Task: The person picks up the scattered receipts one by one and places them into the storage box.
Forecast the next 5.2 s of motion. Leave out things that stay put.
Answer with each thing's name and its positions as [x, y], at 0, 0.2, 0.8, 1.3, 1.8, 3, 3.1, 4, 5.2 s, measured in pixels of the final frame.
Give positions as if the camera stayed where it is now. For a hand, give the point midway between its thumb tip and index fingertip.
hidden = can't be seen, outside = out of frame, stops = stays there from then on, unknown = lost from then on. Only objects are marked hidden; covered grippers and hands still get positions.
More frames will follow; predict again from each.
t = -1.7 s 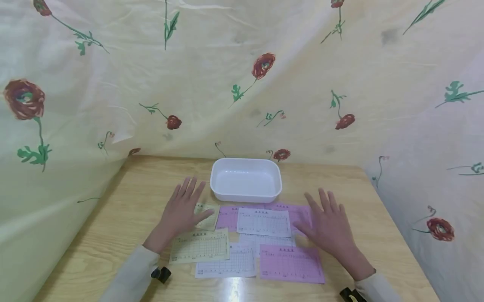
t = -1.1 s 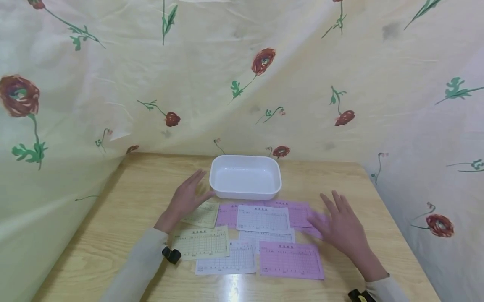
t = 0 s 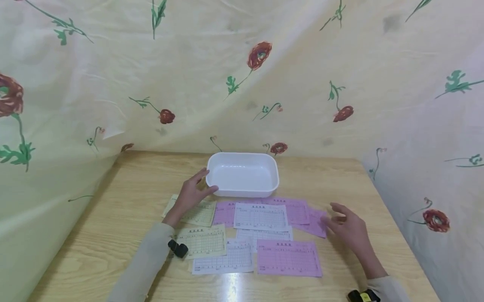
pink paper receipt: [314, 223] [314, 223] [312, 223] [315, 221] [316, 215] [335, 199] [337, 196] [321, 184] [275, 158]
right hand: [334, 211] [334, 213] [332, 215] [333, 217] [337, 209] [371, 196] [374, 195] [356, 181] [305, 155]

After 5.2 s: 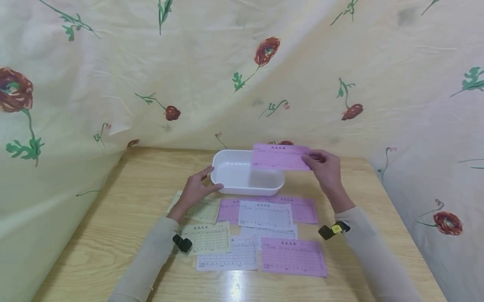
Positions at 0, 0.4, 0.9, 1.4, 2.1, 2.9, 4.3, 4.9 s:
pink paper receipt: [281, 157] [264, 157] [251, 161] [243, 168] [243, 176] stops
right hand: [312, 154] [294, 154] [278, 156] [267, 162] [266, 163] [292, 162] [300, 207] [298, 208]

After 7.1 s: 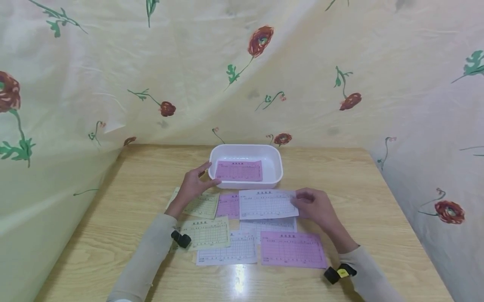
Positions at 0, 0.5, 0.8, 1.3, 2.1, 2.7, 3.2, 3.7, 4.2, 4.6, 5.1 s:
white paper receipt: [268, 204] [269, 194] [269, 185] [268, 170] [255, 159] [243, 162] [239, 164] [237, 166] [240, 171] stops
right hand: [300, 198] [303, 189] [303, 181] [301, 166] [287, 154] [272, 156] [266, 158] [263, 158] [271, 153] [284, 155] [306, 170]

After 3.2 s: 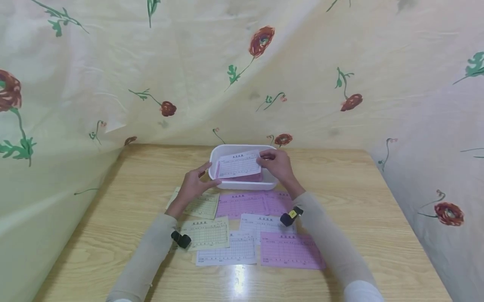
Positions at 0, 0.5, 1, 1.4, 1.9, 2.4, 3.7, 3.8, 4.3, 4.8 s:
pink paper receipt: [280, 203] [280, 203] [280, 203] [280, 203] [280, 203] [280, 203] [292, 206] [292, 205] [293, 205] [296, 204]
right hand: [266, 158] [264, 158] [271, 154] [285, 156] [307, 170] [318, 185] [319, 199] [319, 199] [320, 202] [324, 200]

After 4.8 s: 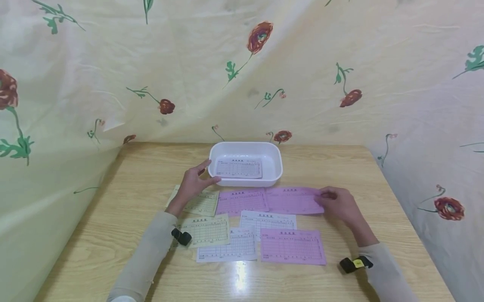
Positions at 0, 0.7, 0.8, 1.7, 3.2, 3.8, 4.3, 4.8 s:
pink paper receipt: [295, 200] [301, 198] [301, 198] [294, 184] [254, 157] [241, 161] [239, 163] [237, 166]
right hand: [324, 197] [331, 195] [331, 196] [326, 180] [284, 155] [269, 157] [263, 158] [263, 156]

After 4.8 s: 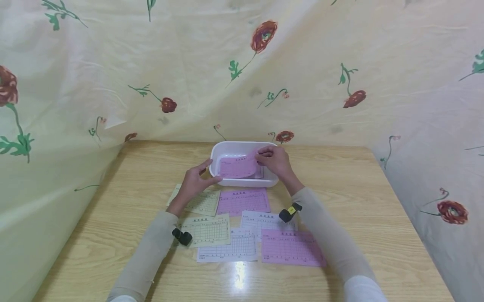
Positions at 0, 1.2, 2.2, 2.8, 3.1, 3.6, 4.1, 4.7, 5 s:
right hand: [265, 156] [300, 166] [322, 214] [327, 230] [328, 234] [326, 237] [326, 240] [326, 241] [327, 232]

